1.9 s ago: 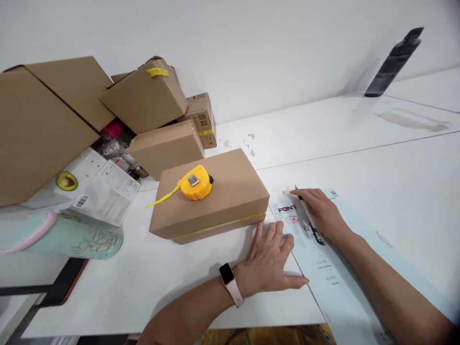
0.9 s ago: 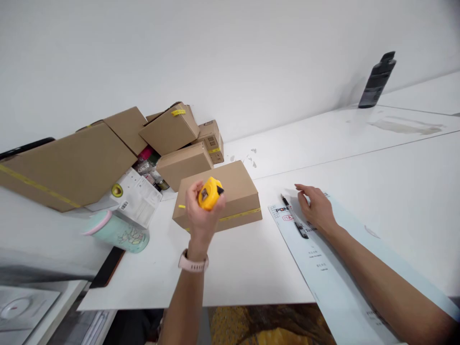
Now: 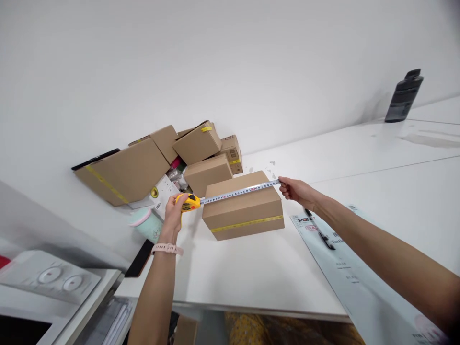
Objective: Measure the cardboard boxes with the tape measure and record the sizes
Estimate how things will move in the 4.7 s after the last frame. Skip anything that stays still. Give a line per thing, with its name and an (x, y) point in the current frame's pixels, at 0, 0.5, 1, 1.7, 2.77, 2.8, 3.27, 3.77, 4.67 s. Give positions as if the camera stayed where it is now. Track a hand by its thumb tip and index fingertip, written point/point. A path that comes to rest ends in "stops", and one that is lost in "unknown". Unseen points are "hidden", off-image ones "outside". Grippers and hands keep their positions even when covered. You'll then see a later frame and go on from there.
yellow tape measure: (189, 202) (195, 202) (211, 221) (252, 272) (261, 244) (261, 245) (234, 255) (218, 260) (223, 264)
cardboard box with yellow tape stripe: (242, 206) (242, 206) (242, 206) (242, 206) (242, 206) (242, 206) (243, 206) (245, 211) (253, 216)
right hand: (275, 177)/(283, 185) (267, 185)/(275, 198) (267, 186)/(270, 198) (242, 168)/(250, 175) (241, 176)/(243, 178) (241, 176)/(243, 178) (239, 168)/(244, 176) (234, 182)/(243, 183) (233, 177)/(243, 179)

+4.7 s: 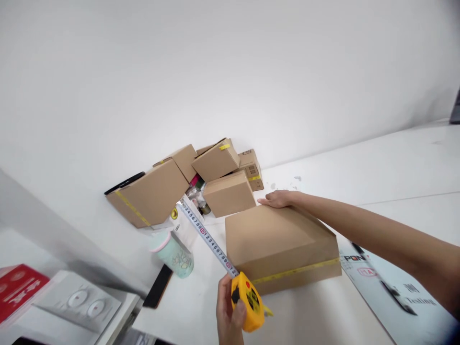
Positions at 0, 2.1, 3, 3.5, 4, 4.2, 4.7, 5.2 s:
yellow tape measure: (247, 302) hidden outside outside outside outside (270, 225) (266, 221)
black and clear pen: (385, 283) (385, 283) (385, 283) (385, 283) (385, 283) (385, 283) (378, 271) (391, 241)
cardboard box with yellow tape stripe: (282, 247) (281, 240) (281, 241) (261, 241) stops
right hand: (255, 197)/(266, 199) (297, 206)/(268, 202) (292, 207)/(272, 201) (292, 252)/(279, 243) (353, 302)/(327, 286) outside/(319, 343) (353, 250)/(357, 245) (368, 242)/(356, 236)

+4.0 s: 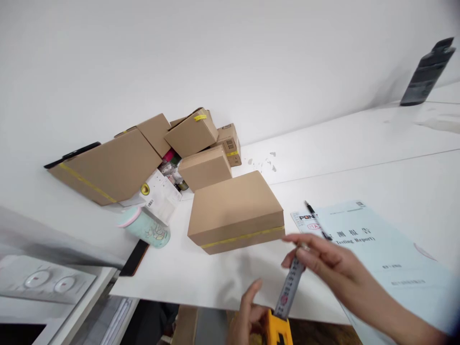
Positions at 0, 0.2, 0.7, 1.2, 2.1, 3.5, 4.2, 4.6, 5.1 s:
yellow tape measure: (279, 321) (281, 322) (240, 196) (237, 193) stops
black and clear pen: (318, 221) (318, 221) (323, 227) (335, 202) (325, 213) stops
right hand: (296, 250)/(279, 241) (286, 296)/(268, 283) (307, 213)/(311, 209) (319, 205)/(311, 201) (296, 216)/(303, 222) (295, 222)/(307, 229) stops

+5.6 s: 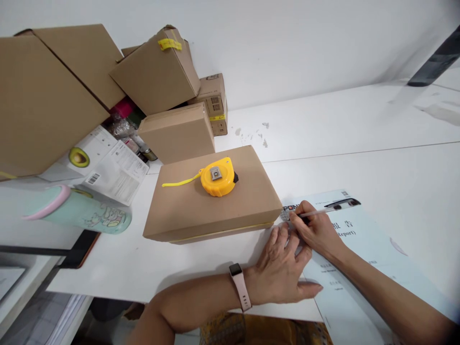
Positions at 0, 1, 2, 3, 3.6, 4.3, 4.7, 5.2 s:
yellow tape measure: (218, 177) (218, 177) (218, 177) (218, 177) (218, 177) outside outside (114, 207)
black and clear pen: (324, 209) (323, 208) (324, 208) (333, 218) (333, 230) stops
left hand: (325, 293)/(310, 244) (326, 293)/(310, 244) (324, 292)/(308, 243) (325, 292)/(308, 244) (268, 222)/(275, 211) outside/(290, 299) outside/(228, 309) (101, 196)/(114, 196)
right hand: (289, 212)/(297, 220) (290, 212)/(298, 220) (291, 211)/(300, 219) (318, 201)/(306, 193) (317, 196)/(302, 183) (354, 191)/(333, 195) (333, 274)/(303, 300) (262, 164)/(274, 183)

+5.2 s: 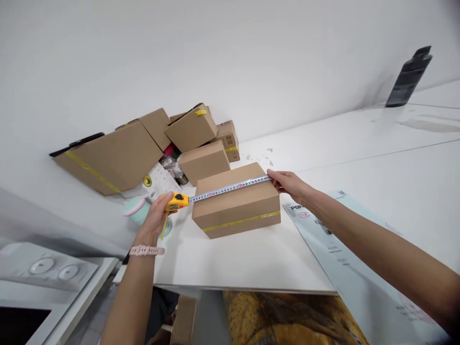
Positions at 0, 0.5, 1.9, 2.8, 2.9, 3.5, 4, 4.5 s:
yellow tape measure: (177, 202) (182, 199) (237, 223) (235, 196) (241, 213) (242, 258) (219, 268) (192, 244)
left hand: (175, 192)/(176, 197) (180, 187)/(184, 193) (232, 210)/(241, 204) (233, 178)/(239, 184) (239, 195)/(245, 197) (236, 244)/(247, 230) (215, 256)/(224, 233) (190, 240)/(190, 225)
right hand: (265, 170)/(275, 182) (262, 173)/(268, 186) (235, 159)/(236, 167) (231, 166)/(232, 173) (232, 168)/(231, 171) (233, 171)/(231, 171) (234, 163)/(234, 167) (237, 173)/(235, 169)

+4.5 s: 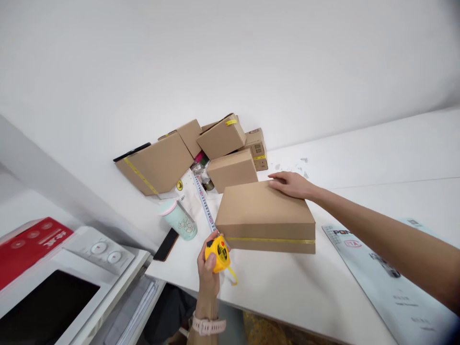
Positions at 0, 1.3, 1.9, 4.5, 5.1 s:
yellow tape measure: (218, 254) (229, 204) (251, 236) hidden (202, 220)
cardboard box with yellow tape stripe: (266, 217) (277, 197) (273, 205) (275, 207) (267, 207)
left hand: (217, 250)/(217, 234) (233, 188)/(236, 190) (252, 220)/(262, 218) unknown

